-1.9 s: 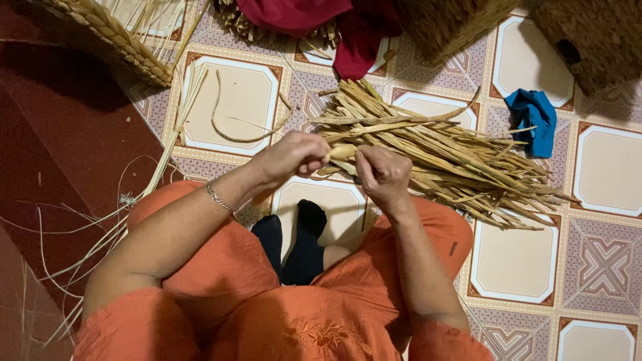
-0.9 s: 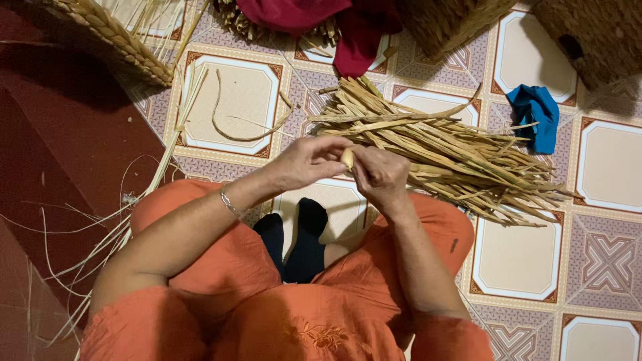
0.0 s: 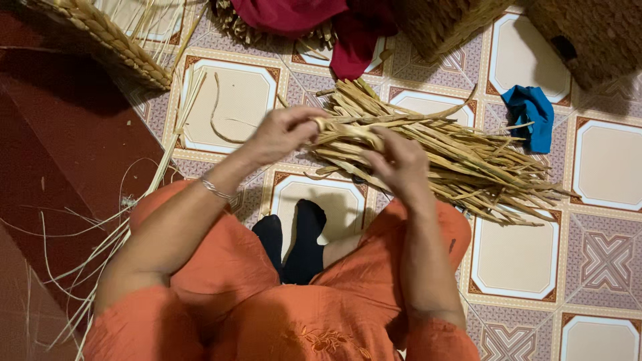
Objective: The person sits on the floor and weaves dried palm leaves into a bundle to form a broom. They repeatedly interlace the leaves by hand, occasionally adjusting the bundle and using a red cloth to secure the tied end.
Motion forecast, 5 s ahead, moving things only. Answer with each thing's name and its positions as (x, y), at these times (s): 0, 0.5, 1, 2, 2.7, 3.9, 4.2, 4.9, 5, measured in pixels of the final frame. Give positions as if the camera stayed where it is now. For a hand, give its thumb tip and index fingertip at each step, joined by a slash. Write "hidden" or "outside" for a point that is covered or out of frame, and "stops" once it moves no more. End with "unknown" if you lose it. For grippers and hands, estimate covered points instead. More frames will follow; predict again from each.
long dried leaf strip: (349, 132) (337, 123) (350, 151) (336, 141) (347, 152) (360, 135) (369, 125) (339, 141) (339, 140)
left hand: (316, 128)/(327, 125) (276, 117)/(278, 105) (328, 153)/(340, 116) (326, 147)/(327, 134) (340, 159)/(337, 145) (336, 150)/(337, 137) (297, 141)/(299, 136) (316, 146)/(323, 127) (315, 143)/(322, 125)
right hand: (365, 150)/(370, 134) (412, 142)/(413, 143) (370, 157)/(368, 161) (359, 148)/(358, 146) (358, 144)/(358, 146) (380, 137)/(377, 137) (461, 133)/(462, 128) (361, 150)/(358, 145) (359, 154)/(356, 145)

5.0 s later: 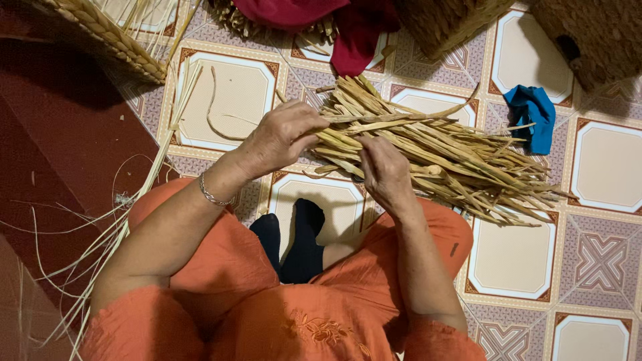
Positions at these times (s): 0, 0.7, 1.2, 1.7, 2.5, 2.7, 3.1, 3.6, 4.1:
long dried leaf strip: (343, 139) (356, 142) (352, 147) (343, 141) (357, 152) (357, 155) (359, 156) (355, 151) (375, 144)
left hand: (319, 141)/(328, 123) (324, 140)/(333, 117) (328, 149)/(325, 153) (321, 132)/(326, 128) (346, 161)/(345, 151) (352, 168)/(360, 137) (356, 166)/(361, 142) (347, 149)/(349, 146) (334, 133)/(336, 137)
right hand: (363, 153)/(360, 144) (383, 152)/(376, 159) (377, 144)/(370, 148) (363, 149)/(361, 146) (369, 148)/(370, 144) (367, 147)/(368, 142) (368, 149)/(369, 144) (357, 150)/(361, 150) (386, 145)/(397, 146)

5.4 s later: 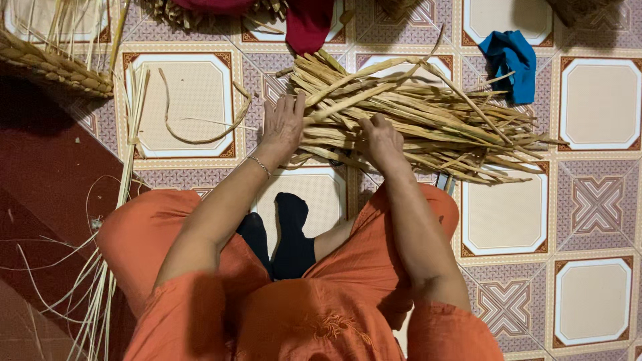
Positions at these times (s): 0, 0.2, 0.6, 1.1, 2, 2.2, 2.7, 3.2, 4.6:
left hand: (293, 131)/(300, 94) (288, 110)/(302, 94) (285, 107)/(310, 76) (304, 140)/(301, 125) (295, 127)/(294, 129) (298, 145)/(297, 149) (287, 142)/(306, 122) (278, 128)/(277, 133) (238, 148)/(242, 142)
right hand: (366, 145)/(363, 127) (352, 144)/(354, 134) (354, 143)/(349, 135) (350, 149)/(352, 145) (357, 133)/(356, 134) (354, 128)/(353, 118) (340, 146)/(346, 139) (352, 143)/(349, 138) (313, 145)/(311, 153)

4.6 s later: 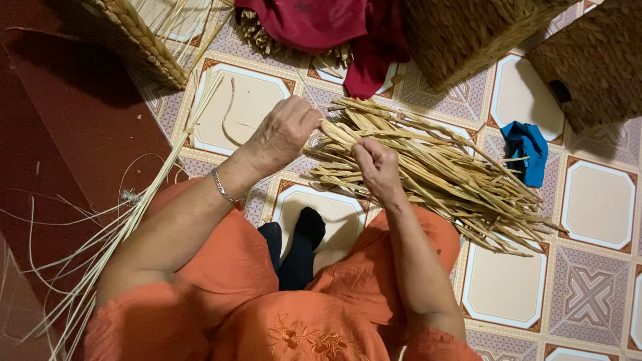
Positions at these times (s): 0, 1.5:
pale dried leaf strip: (340, 135) (352, 148)
left hand: (310, 124)/(315, 120) (337, 140)/(334, 155)
right hand: (357, 147)/(352, 155) (367, 146)/(367, 153)

